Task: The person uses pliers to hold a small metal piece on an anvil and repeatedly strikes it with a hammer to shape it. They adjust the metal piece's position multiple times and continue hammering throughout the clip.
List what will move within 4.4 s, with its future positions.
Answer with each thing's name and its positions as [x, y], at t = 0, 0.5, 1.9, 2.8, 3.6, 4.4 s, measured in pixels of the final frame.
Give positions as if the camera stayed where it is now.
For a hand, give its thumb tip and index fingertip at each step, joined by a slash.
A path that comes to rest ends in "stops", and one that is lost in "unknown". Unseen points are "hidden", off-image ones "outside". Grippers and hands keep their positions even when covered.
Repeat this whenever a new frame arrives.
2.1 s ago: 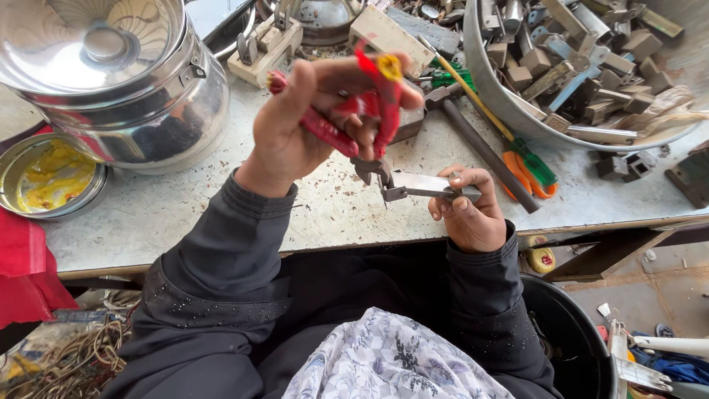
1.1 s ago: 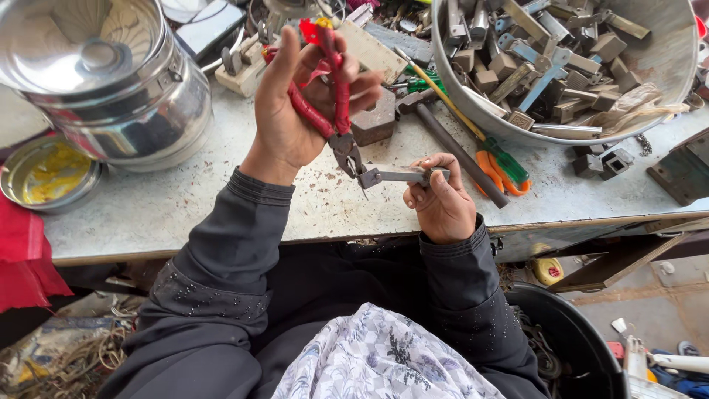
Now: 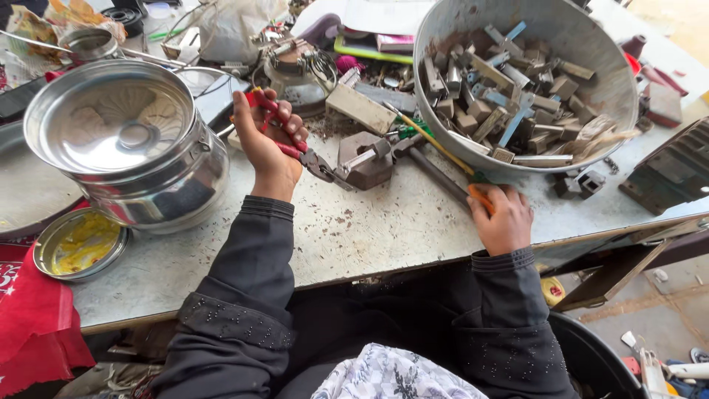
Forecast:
red-handled pliers: [292, 147] [295, 151] [288, 150] [293, 156] [294, 144] [360, 250]
dark metal hammer: [439, 174] [442, 168] [555, 123] [375, 152] [514, 159] [470, 132]
metal bar with bent bracket end: [361, 160] [364, 160] [345, 157] [344, 163] [335, 160] [351, 166]
left hand: [231, 95]/[271, 98] [236, 97]/[271, 103] [236, 111]/[264, 112] [242, 118]/[272, 126] [265, 105]/[283, 108] [385, 259]/[395, 234]
right hand: [469, 200]/[477, 186] [463, 198]/[467, 171] [555, 191]/[529, 166] [402, 218]/[397, 174] [504, 227]/[513, 176] [479, 198]/[496, 156]

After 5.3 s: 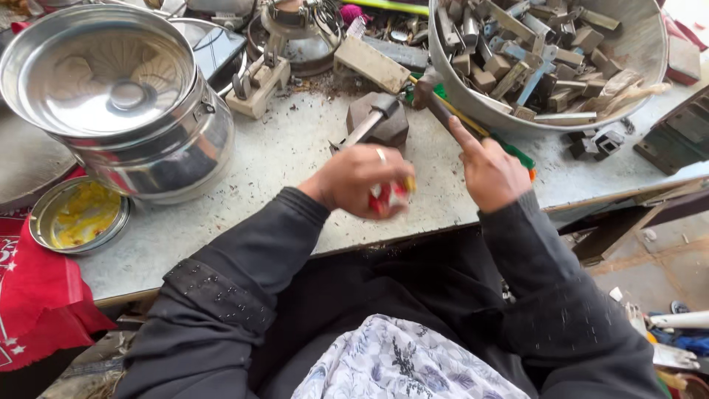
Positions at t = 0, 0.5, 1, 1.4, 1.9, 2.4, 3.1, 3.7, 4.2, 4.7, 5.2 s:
red-handled pliers: [382, 197] [308, 137] [321, 144] [326, 159] [330, 160] [319, 124] [316, 122] [319, 133] [327, 126] [330, 134] [336, 135]
dark metal hammer: [445, 116] [441, 128] [452, 144] [452, 144] [452, 144] [452, 144] [472, 111] [497, 79] [457, 118] [470, 132] [470, 132]
metal bar with bent bracket end: [364, 127] [366, 133] [382, 141] [383, 180] [388, 171] [386, 140] [373, 117] [371, 126] [379, 127] [389, 152] [398, 143]
left hand: [401, 202]/[407, 179] [241, 84]/[277, 88] [251, 96]/[290, 104] [263, 101]/[309, 108] [283, 112]/[308, 124] [276, 80]/[296, 90] [254, 82]/[278, 84] [262, 87]/[284, 94] [282, 75]/[302, 81] [293, 67]/[319, 79] [294, 66]/[323, 72]
right hand: [467, 160]/[455, 125] [452, 162]/[449, 133] [463, 202]/[470, 169] [396, 182]/[394, 155] [402, 182]/[401, 158] [444, 180]/[463, 141] [484, 175]/[483, 153] [468, 128]/[458, 105] [478, 163]/[469, 126] [407, 147]/[411, 111] [558, 149]/[615, 113]

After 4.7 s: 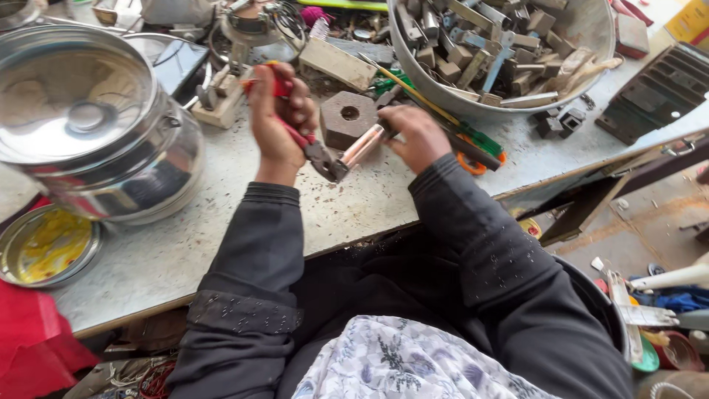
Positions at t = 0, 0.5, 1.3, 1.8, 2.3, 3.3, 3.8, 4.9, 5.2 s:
red-handled pliers: [300, 133] [307, 133] [309, 123] [299, 119] [306, 126] [300, 120] [306, 123] [315, 121] [320, 115]
metal bar with bent bracket end: [362, 146] [370, 136] [427, 165] hidden hidden hidden hidden hidden hidden
dark metal end cap: hidden [532, 140] [540, 127] stops
metal bar with square plate and cap: hidden hidden hidden hidden hidden [400, 138] [399, 145] [383, 172] [385, 165]
left hand: [254, 67]/[284, 78] [255, 66]/[286, 71] [247, 79]/[283, 68] [236, 81]/[262, 70] [252, 77]/[276, 67] [226, 84]/[250, 62] [240, 80]/[265, 56] [255, 79]/[275, 50] [257, 79]/[282, 50]
right hand: [380, 140]/[380, 104] [524, 130]/[573, 90] [428, 152]/[434, 136] [563, 52]/[573, 32] [568, 56]/[556, 31] [421, 151]/[410, 139] [430, 145]/[412, 146] [398, 160]/[396, 168] [403, 157]/[399, 160]

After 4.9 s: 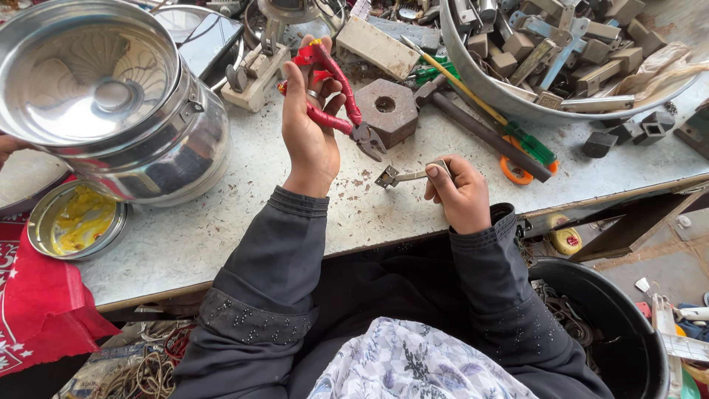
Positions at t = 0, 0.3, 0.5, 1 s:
left hand: [283, 68]/[309, 36] [285, 69]/[316, 36] [291, 70]/[320, 36] [298, 69]/[322, 35]
right hand: [431, 165]/[427, 172] [436, 163]/[432, 163] [435, 166]/[432, 160] [415, 186]/[418, 160]

